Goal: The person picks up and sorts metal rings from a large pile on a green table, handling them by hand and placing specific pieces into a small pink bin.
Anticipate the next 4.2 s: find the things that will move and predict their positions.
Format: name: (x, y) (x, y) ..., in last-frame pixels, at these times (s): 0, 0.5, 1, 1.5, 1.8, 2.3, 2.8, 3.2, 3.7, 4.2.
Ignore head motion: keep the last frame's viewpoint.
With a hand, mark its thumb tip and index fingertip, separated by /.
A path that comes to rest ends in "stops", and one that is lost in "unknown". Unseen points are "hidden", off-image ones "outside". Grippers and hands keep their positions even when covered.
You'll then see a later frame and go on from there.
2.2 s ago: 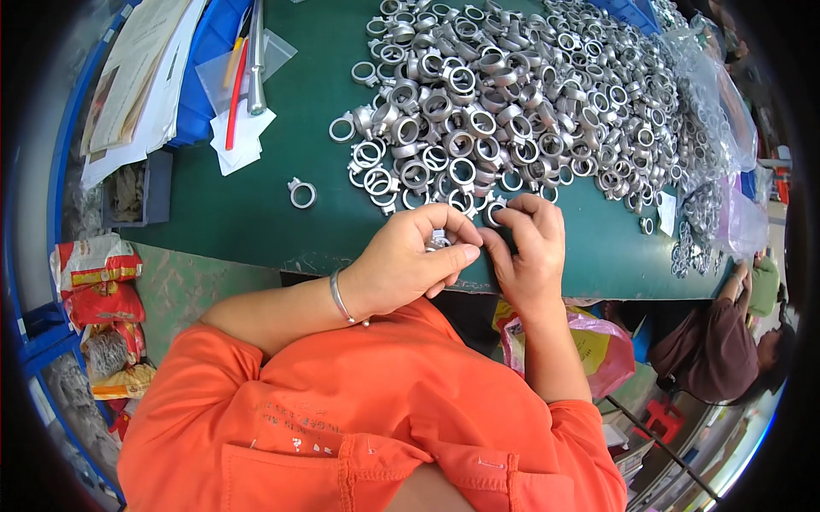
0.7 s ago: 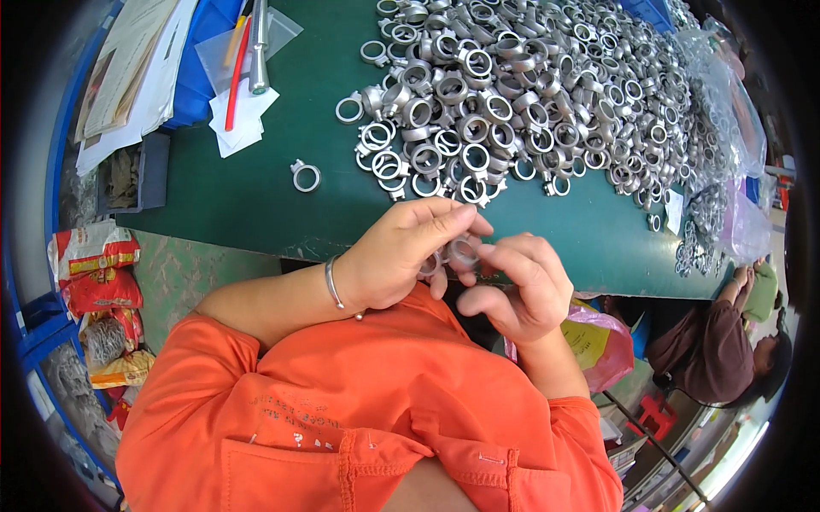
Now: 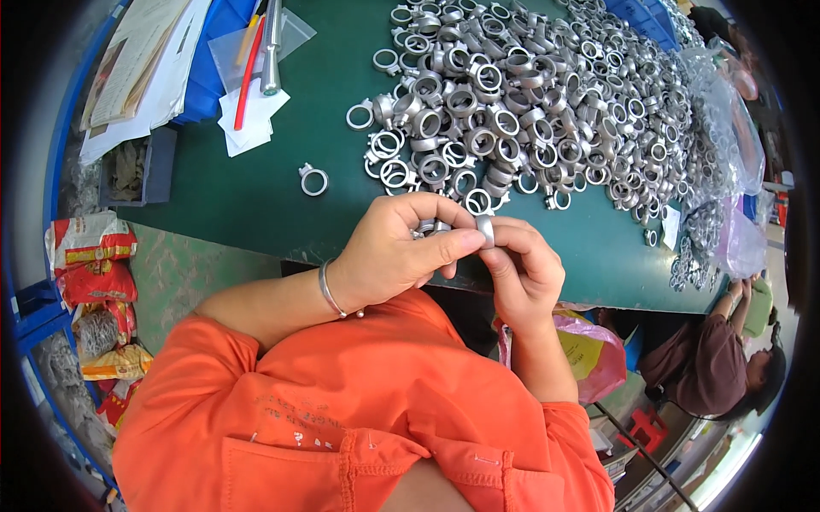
bunch of metal rings: (430, 229) (438, 245) (427, 234) (424, 276) (438, 236) (430, 238) (425, 234) (427, 233) (441, 242) (429, 236)
silver metal ring: (484, 232) (490, 239) (531, 241) hidden hidden hidden hidden hidden hidden hidden
silver metal ring: (478, 201) (478, 201) (478, 201) (478, 212) (479, 235) (488, 246) (544, 238) hidden hidden hidden
silver metal ring: hidden hidden hidden hidden (492, 198) (492, 198) (492, 198) (495, 192) (495, 235) (514, 248)
left hand: (467, 239)/(472, 235) (464, 253)/(468, 245) (459, 234)/(464, 232) (451, 236)/(451, 260) (468, 251)/(456, 241) (467, 243)/(464, 239) (458, 240)/(455, 241) (459, 239)/(458, 241) (479, 259)/(482, 246) (462, 243)/(461, 219)
right hand: (484, 246)/(487, 234) (481, 261)/(504, 224) (539, 241)/(529, 215) (470, 233)/(485, 220) (479, 250)/(484, 243) (471, 254)/(502, 263) (547, 241)/(540, 198) (489, 206)/(501, 199) (520, 231)/(517, 220) (509, 272)/(523, 229)

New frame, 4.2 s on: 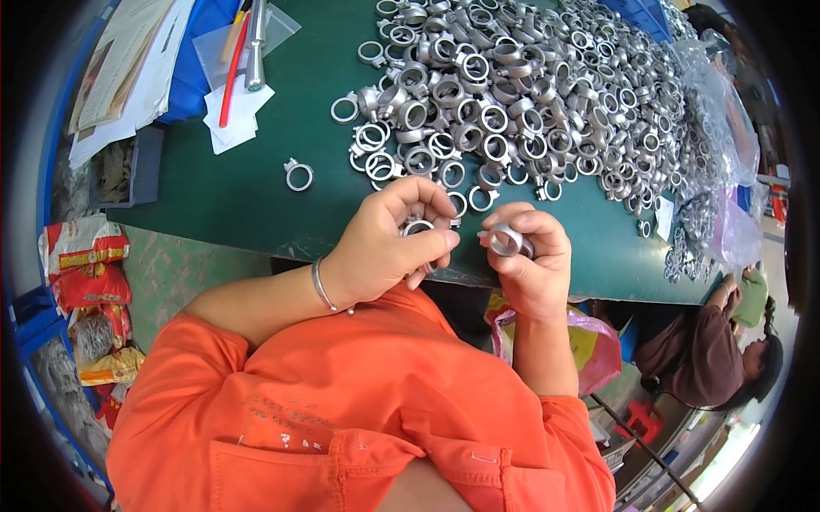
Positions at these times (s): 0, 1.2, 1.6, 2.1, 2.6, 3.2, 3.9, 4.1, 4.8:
bunch of metal rings: (418, 229) (428, 250) (391, 213) (425, 230) (427, 246) (493, 313) (513, 334) hidden hidden
silver metal ring: (505, 241) (484, 236) hidden hidden hidden hidden hidden hidden hidden
silver metal ring: (480, 198) (480, 198) (481, 200) (485, 225) (484, 231) hidden hidden hidden hidden
silver metal ring: (455, 205) (455, 205) (455, 205) (455, 205) (455, 205) (455, 205) (455, 205) (455, 205) (452, 233)
left hand: (452, 236)/(450, 211) (463, 251)/(471, 241) (401, 163)/(437, 174) (471, 245)/(472, 231) (463, 251)/(468, 243) (518, 274)/(526, 239) (477, 221)/(491, 214) (432, 196)/(441, 177) (440, 248)/(441, 237)
right hand: (500, 265)/(514, 221) (496, 246)/(482, 213) (495, 217)/(501, 205) (483, 241)/(491, 229) (506, 215)/(473, 222) (531, 201)/(481, 186) (542, 342)/(533, 339) (611, 313)/(616, 313) (459, 246)/(464, 241)

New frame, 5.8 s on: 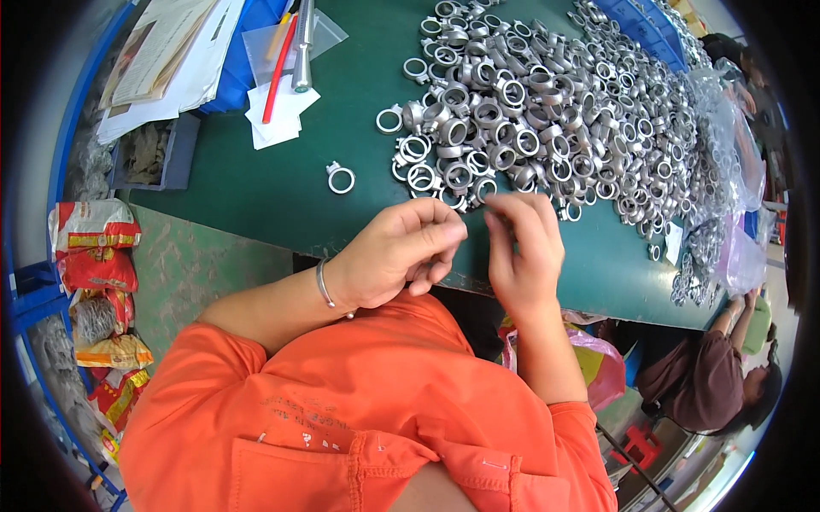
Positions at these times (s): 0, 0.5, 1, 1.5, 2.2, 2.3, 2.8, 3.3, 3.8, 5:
silver metal ring: (459, 244) (430, 239) (429, 237) (410, 238) (426, 238) (423, 236) (402, 250) (401, 236) (403, 243) (384, 247)
silver metal ring: (486, 191) (490, 239) (491, 243) hidden hidden hidden hidden hidden hidden hidden
silver metal ring: (457, 175) (457, 175) (457, 175) (459, 178) (478, 219) (478, 225) (420, 227) hidden hidden hidden
silver metal ring: hidden hidden hidden hidden (451, 198) (451, 198) (451, 198) (464, 222) (475, 233) (449, 231)
left hand: (455, 224)/(461, 235) (465, 252)/(469, 232) (464, 245)/(469, 225) (436, 223)/(441, 225) (459, 245)/(460, 234) (458, 240)/(459, 229) (414, 202)/(443, 210) (447, 247)/(447, 234) (447, 241)/(455, 227) (431, 250)/(435, 238)
right hand: (495, 216)/(496, 204) (521, 233)/(512, 227) (481, 256)/(513, 246) (452, 197)/(464, 185) (477, 243)/(492, 206) (473, 245)/(491, 213) (469, 241)/(475, 226) (472, 237)/(469, 230) (461, 245)/(486, 221) (456, 237)/(445, 212)

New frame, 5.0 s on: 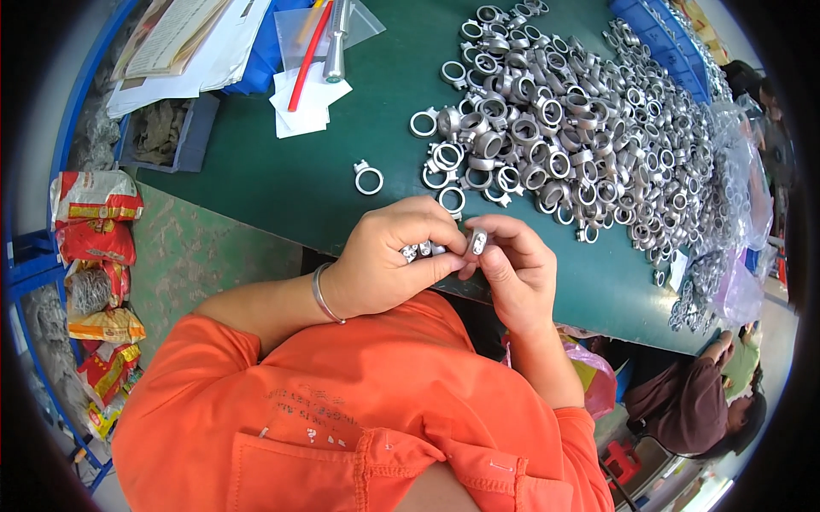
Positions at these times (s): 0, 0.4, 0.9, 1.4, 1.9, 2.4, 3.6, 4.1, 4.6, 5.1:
silver metal ring: (409, 252) (413, 254) (412, 243) (376, 256) hidden hidden hidden hidden hidden hidden
silver metal ring: (477, 243) (476, 242) (486, 239) (415, 245) hidden hidden hidden hidden hidden hidden
silver metal ring: (451, 200) (451, 200) (451, 200) (452, 198) (478, 230) (492, 234) (442, 222) (456, 228) hidden hidden
silver metal ring: hidden hidden hidden hidden hidden hidden (496, 185) (512, 232) (511, 249) (506, 250)
left hand: (455, 260)/(461, 249) (463, 261)/(464, 250) (456, 247)/(465, 240) (405, 215)/(423, 214) (460, 245)/(465, 239) (465, 250)/(468, 237) (420, 173)/(457, 212) (452, 200)/(465, 216) (497, 255)/(496, 249) (490, 256)/(487, 243)
right hand: (482, 249)/(472, 222) (485, 240)/(473, 226) (490, 237)/(496, 223) (459, 215)/(460, 200) (476, 246)/(480, 234) (484, 253)/(519, 241) (493, 199)/(503, 186) (502, 248)/(516, 241) (497, 264)/(515, 254) (498, 260)/(517, 238)

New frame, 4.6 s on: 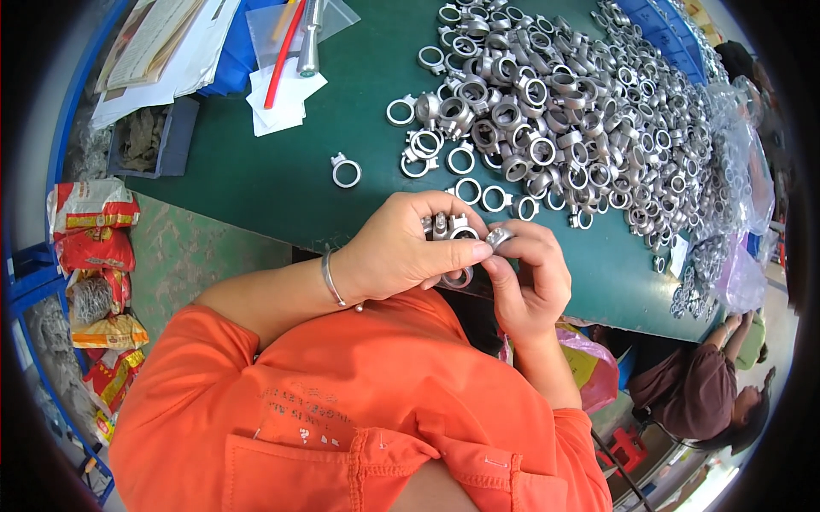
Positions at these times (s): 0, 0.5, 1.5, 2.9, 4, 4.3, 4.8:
silver metal ring: (527, 209) (527, 209) (527, 209) hidden (513, 245) (516, 249) hidden
left hand: (483, 245)/(482, 239) (476, 246)/(473, 233) (474, 248)/(475, 231) (544, 230)/(558, 223) (494, 262)/(497, 252) (486, 250)/(497, 241) (455, 227)/(467, 224)
right hand: (485, 254)/(503, 243) (486, 251)/(505, 227) (499, 250)/(510, 232) (591, 368)/(590, 361) (502, 260)/(517, 251) (507, 256)/(534, 246) (488, 219)/(492, 207)

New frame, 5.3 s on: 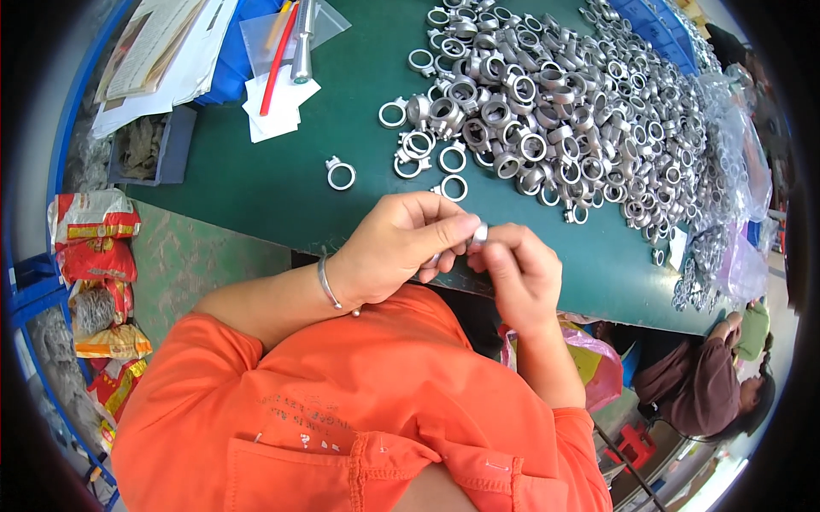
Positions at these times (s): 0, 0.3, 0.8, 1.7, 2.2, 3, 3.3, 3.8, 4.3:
silver metal ring: (479, 234) (490, 228) (421, 207) hidden hidden hidden hidden hidden hidden
silver metal ring: (454, 188) (454, 188) (454, 188) (471, 219) hidden hidden hidden hidden hidden
silver metal ring: (452, 159) (452, 159) (452, 159) (452, 159) (450, 174) (460, 207) (452, 205) hidden hidden
silver metal ring: hidden hidden hidden hidden hidden hidden hidden (425, 161) (443, 203)
left hand: (469, 225)/(471, 240) (464, 247)/(474, 237) (422, 203)/(437, 193) (440, 215)/(450, 214) (419, 204)/(419, 208) (441, 236)/(446, 220) (431, 210)/(450, 198) (390, 190)/(395, 195) (412, 218)/(410, 202)
right hand: (480, 248)/(477, 244) (481, 248)/(502, 231) (480, 226)/(474, 208) (474, 250)/(471, 236) (462, 192)/(457, 180) (460, 224)/(466, 187) (453, 216)/(472, 189) (432, 178)/(434, 169) (462, 214)/(468, 192)

